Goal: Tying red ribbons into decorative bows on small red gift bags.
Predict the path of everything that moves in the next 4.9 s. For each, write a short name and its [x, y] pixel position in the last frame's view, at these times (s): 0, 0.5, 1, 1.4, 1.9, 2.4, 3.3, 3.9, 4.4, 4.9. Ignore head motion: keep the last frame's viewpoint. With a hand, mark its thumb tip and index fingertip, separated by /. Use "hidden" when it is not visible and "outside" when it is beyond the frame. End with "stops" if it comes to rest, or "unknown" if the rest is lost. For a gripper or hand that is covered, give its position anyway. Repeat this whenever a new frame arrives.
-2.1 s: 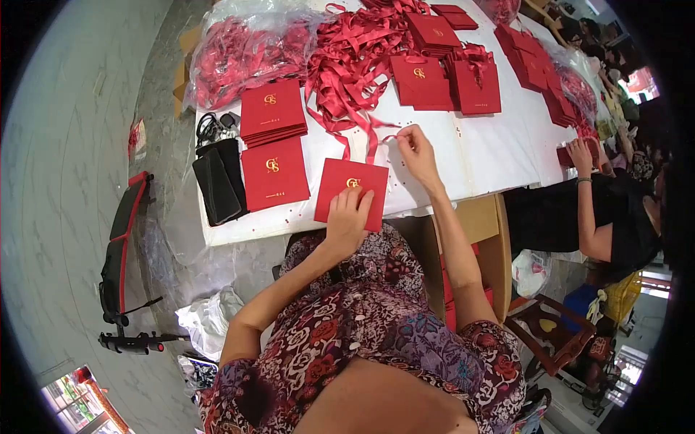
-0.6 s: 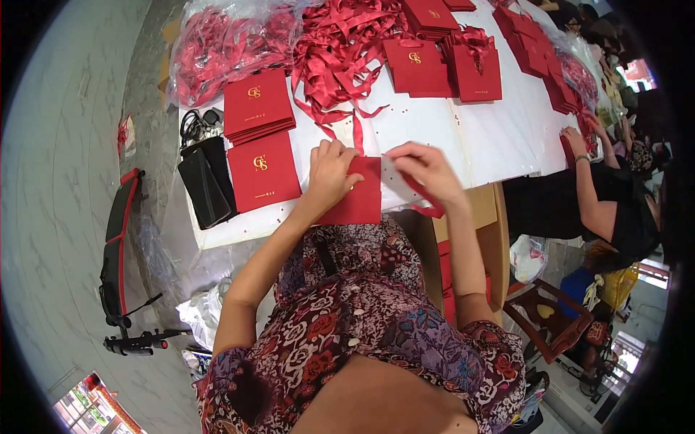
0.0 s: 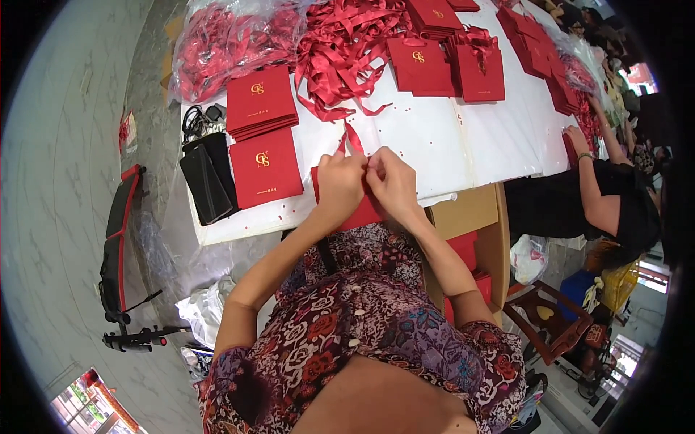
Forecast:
red gift bag with gold logo: [349, 195] [345, 195] [343, 185] [339, 181] [343, 175] [343, 175] [352, 184] [362, 191] [360, 186] [349, 186]
red satin ribbon: [375, 169] [391, 198] [381, 192] [377, 183] [369, 164] [354, 153] [353, 163] [355, 164] [364, 190] [352, 179]
left hand: [361, 168]/[361, 161] [358, 171]/[360, 164] [368, 175]/[369, 170] [354, 154]/[347, 148] [382, 173]/[379, 164] [362, 170]/[369, 167] [333, 163]/[332, 153] [342, 160]/[334, 154] [350, 162]/[346, 153] [338, 165]/[332, 159]
right hand: [372, 168]/[376, 162] [370, 169]/[373, 162] [367, 153]/[364, 160] [379, 166]/[388, 167] [368, 144]/[376, 155] [360, 193]/[355, 183] [341, 165]/[347, 164] [349, 162]/[351, 155] [352, 152]/[350, 155] [331, 144]/[333, 149]

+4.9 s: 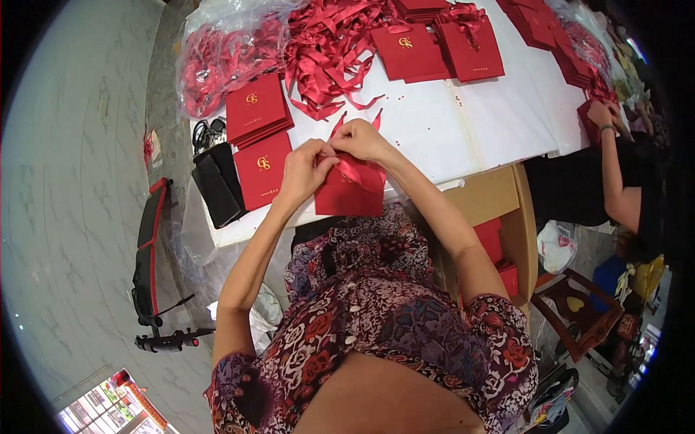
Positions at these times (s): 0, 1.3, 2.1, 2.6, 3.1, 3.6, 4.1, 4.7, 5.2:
red gift bag with gold logo: [351, 182] [352, 192] [366, 176] [340, 119] [411, 49] [402, 48] stops
red gift bag with gold logo: [266, 171] [266, 171] [266, 171] [266, 171] [267, 175] [330, 181] [336, 186] [336, 185] [341, 191]
red satin ribbon: [356, 175] [355, 188] [374, 145] [334, 88] [398, 24] [398, 24] [398, 24] hidden hidden
red satin ribbon: hidden hidden hidden hidden [362, 107] [357, 105] [339, 131] [393, 205] [377, 210]
left hand: [338, 163]/[332, 157] [344, 145]/[337, 145] [360, 179]/[353, 151] [338, 129]/[324, 113] [302, 169]/[292, 153] [358, 176]/[353, 156] [352, 161]/[357, 159] [355, 172]/[346, 156] [351, 168]/[343, 155]
right hand: [333, 143]/[337, 147] [349, 142]/[347, 144] [370, 90]/[370, 93] [387, 125]/[384, 118] [436, 71]/[437, 75] [367, 125]/[369, 118] [358, 164]/[358, 152] [375, 154]/[376, 153] [359, 163]/[364, 158]

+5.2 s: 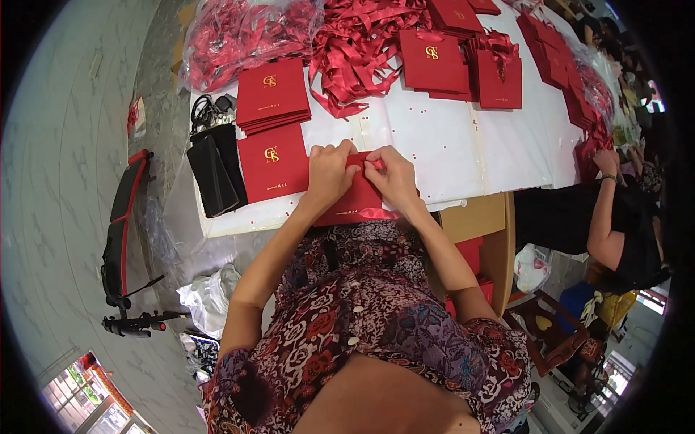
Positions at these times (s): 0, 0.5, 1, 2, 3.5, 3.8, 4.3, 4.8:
red gift bag with gold logo: [346, 190] [356, 192] [346, 190] [346, 181] [358, 190] [369, 187] [367, 189] [356, 195]
red satin ribbon: [380, 214] [416, 193] [393, 200] [366, 162] [386, 156] [391, 158] [362, 181] [379, 191]
left hand: [357, 168]/[352, 154] [357, 165]/[355, 153] [366, 174]/[369, 168] [363, 158]/[358, 152] [334, 168]/[332, 157] [337, 166]/[335, 160] [354, 170]/[346, 159] [352, 175]/[354, 168]
right hand: [367, 165]/[373, 160] [365, 166]/[371, 162] [378, 164]/[379, 164] [368, 160]/[375, 172] [344, 170]/[351, 169] [345, 175]/[352, 172] [360, 157]/[363, 153] [347, 163]/[345, 165]

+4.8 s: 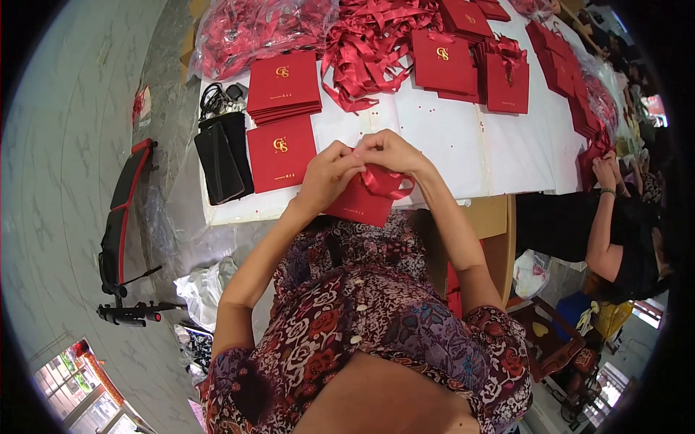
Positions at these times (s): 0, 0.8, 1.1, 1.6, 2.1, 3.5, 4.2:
red gift bag with gold logo: [363, 191] [361, 189] [362, 188] [351, 160] [342, 182] [355, 180] [352, 188]
red satin ribbon: [387, 188] [364, 179] [366, 179] [372, 151] [350, 126] [356, 130] [345, 132]
red satin ribbon: hidden hidden hidden hidden [358, 103] [394, 154] [385, 137]
left hand: [361, 170]/[363, 163] [353, 137]/[344, 133] [357, 139]/[354, 135] [341, 169]/[336, 153] [344, 200]/[347, 166] [366, 168]/[366, 144] [361, 165]/[362, 154]
right hand: [356, 158]/[353, 161] [364, 134]/[373, 133] [362, 133]/[363, 134] [388, 112]/[382, 116] [374, 105]/[375, 105] [442, 177]/[436, 181] [371, 165]/[377, 163]

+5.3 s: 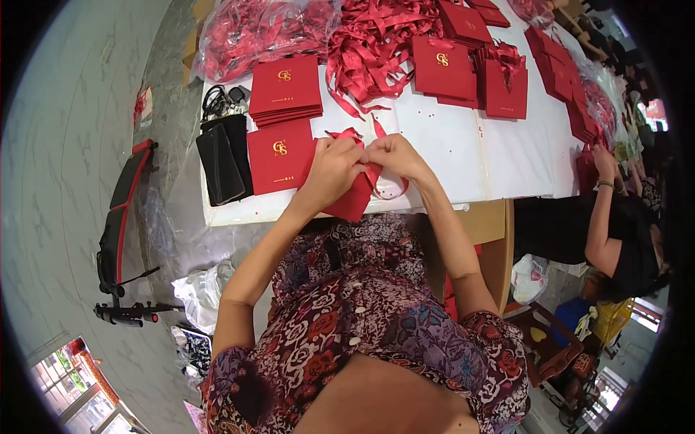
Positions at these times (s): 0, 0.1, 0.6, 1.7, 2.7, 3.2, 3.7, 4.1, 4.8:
red gift bag with gold logo: [344, 183] [345, 186] [341, 186] [339, 183] [341, 175] [346, 177] [354, 182] [365, 177] [363, 191]
red satin ribbon: [391, 193] [386, 192] [389, 196] [382, 166] [368, 151] [345, 154] [345, 161] [375, 148] [388, 195]
left hand: [365, 166]/[365, 161] [366, 171]/[365, 164] [365, 170]/[365, 166] [354, 156]/[350, 152] [341, 169]/[340, 166] [323, 159]/[317, 142] [329, 161]/[328, 151] [338, 157]/[334, 152] [351, 172]/[353, 168]
right hand: [365, 154]/[366, 162] [367, 141]/[369, 148] [371, 160]/[371, 165] [387, 134]/[386, 137] [367, 153]/[375, 137] [342, 156]/[346, 153] [341, 163]/[348, 161] [344, 164]/[349, 159] [356, 165]/[353, 169]

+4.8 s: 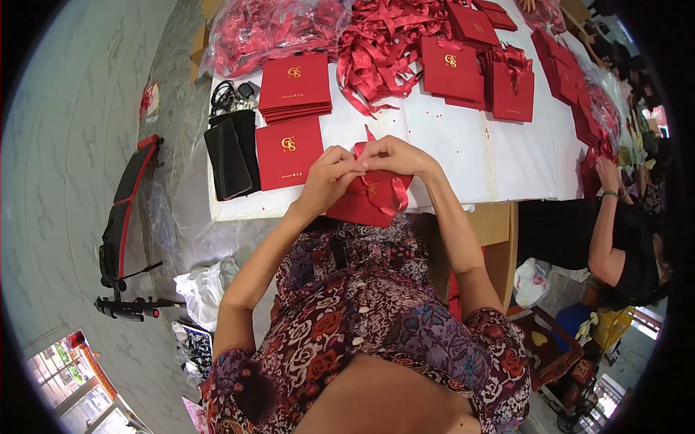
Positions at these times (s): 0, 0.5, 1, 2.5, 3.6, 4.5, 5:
red gift bag with gold logo: [370, 191] [367, 192] [363, 191] [389, 112] [446, 78] stops
red gift bag with gold logo: [289, 153] [289, 153] [289, 153] [289, 153] [355, 173] stops
red satin ribbon: [395, 195] [373, 174] [370, 173] [385, 76] [444, 54] stops
red satin ribbon: hidden hidden hidden hidden [375, 113] [375, 115] [406, 192]
left hand: [359, 172]/[361, 168] [351, 156]/[349, 152] [359, 138]/[352, 135] [365, 114]/[356, 101] [371, 161]/[374, 141] [376, 145]/[377, 139] [357, 163]/[350, 137]
right hand: [364, 166]/[361, 169] [376, 120]/[376, 122] [373, 131]/[383, 133] [419, 130]/[417, 122] [392, 122]/[396, 118] [383, 140]/[380, 135] [441, 174]/[437, 177]

